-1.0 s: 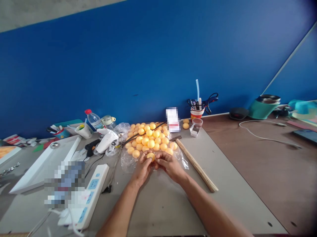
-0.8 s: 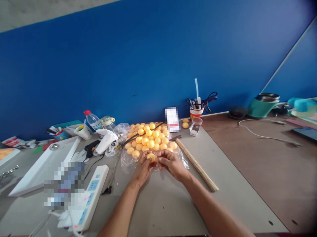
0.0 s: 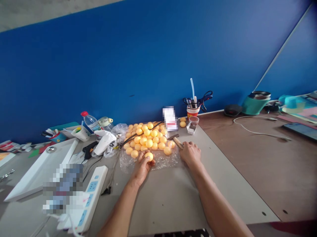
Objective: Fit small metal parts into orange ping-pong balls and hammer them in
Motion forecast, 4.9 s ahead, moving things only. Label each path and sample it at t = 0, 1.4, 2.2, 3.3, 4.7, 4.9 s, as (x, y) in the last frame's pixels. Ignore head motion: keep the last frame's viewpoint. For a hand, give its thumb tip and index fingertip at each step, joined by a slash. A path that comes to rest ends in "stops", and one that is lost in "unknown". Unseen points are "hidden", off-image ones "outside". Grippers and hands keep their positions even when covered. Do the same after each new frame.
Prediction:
wooden-handled hammer: (189, 156) (170, 161) (169, 162) (168, 160) (171, 163) (170, 163)
left hand: (150, 156)/(148, 153) (152, 156)/(147, 152) (152, 156)/(149, 153) (152, 156)/(149, 152) (145, 151)/(146, 151) (144, 152)/(146, 151)
right hand: (183, 148)/(183, 146) (163, 158)/(158, 158) (162, 159)/(159, 162) (162, 159)/(162, 163) stops

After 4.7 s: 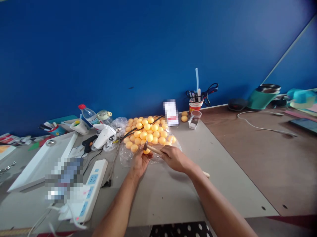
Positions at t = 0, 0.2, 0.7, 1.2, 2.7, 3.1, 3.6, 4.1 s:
wooden-handled hammer: (170, 158) (170, 157) (169, 155) (185, 144) (192, 151) stops
left hand: (144, 146)/(145, 145) (143, 146)/(145, 145) (144, 146)/(147, 145) (148, 148)/(147, 147) (146, 147)/(147, 148) (150, 150)/(148, 147) stops
right hand: (161, 154)/(163, 159) (162, 154)/(162, 158) (162, 152)/(164, 157) (179, 139)/(178, 138) (184, 143)/(183, 142) (184, 144)/(184, 143) (184, 141)/(184, 139) (167, 144)/(163, 139)

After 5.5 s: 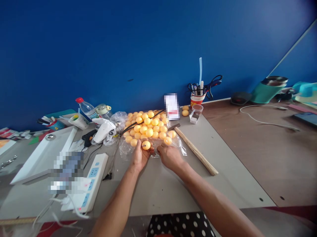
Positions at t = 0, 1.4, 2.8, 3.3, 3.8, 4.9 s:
orange ping-pong ball: (146, 145) (147, 146) (149, 145) (151, 145) stops
left hand: (140, 137)/(147, 140) (146, 140)/(147, 140) (152, 145)/(150, 140) (156, 148)/(152, 140) stops
right hand: (161, 152)/(160, 154) (160, 148)/(158, 149) (158, 147)/(155, 147) (158, 147)/(158, 146) stops

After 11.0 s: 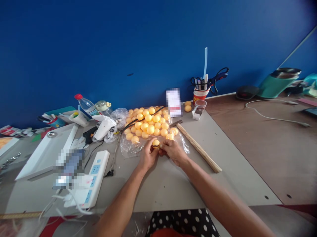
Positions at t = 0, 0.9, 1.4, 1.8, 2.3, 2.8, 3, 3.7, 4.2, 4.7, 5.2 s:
wooden-handled hammer: (196, 144) (196, 144) (196, 144) (196, 144) (196, 144) (196, 144) (196, 144) (195, 142) (174, 147) stops
orange ping-pong ball: (156, 144) (156, 144) (156, 144) (154, 142) (155, 143) (152, 141) (151, 143) stops
small metal part: (156, 146) (156, 146) (156, 146) (155, 145) (155, 145) (151, 142) (149, 142) stops
right hand: (158, 146)/(161, 148) (159, 147)/(160, 147) (159, 146)/(160, 147) (156, 144)/(161, 145) (156, 143)/(161, 145) (171, 133)/(172, 135) (182, 129)/(182, 129) (188, 133)/(187, 132) (167, 141)/(171, 147) stops

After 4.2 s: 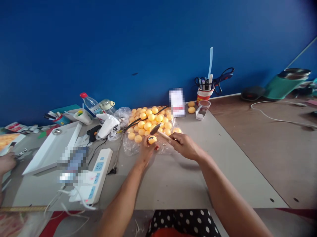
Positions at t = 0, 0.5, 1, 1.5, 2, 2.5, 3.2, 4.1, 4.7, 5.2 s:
wooden-handled hammer: (178, 145) (178, 144) (178, 145) (180, 148) (179, 145) (176, 146) (178, 149) (176, 149) (175, 149) (190, 137)
left hand: (157, 141)/(154, 137) (158, 141)/(154, 137) (157, 140)/(155, 138) (158, 141)/(155, 138) (159, 141)/(155, 140) (158, 140)/(154, 138) (158, 141)/(153, 138) (158, 142)/(154, 139) (159, 142)/(154, 139) (151, 137)/(152, 136)
right hand: (170, 140)/(174, 146) (170, 140)/(175, 146) (170, 141)/(175, 147) (170, 141)/(176, 146) (170, 142)/(175, 148) (169, 143)/(175, 148) (168, 144)/(173, 149) (167, 145)/(169, 150) (167, 146)/(169, 150) (181, 132)/(181, 131)

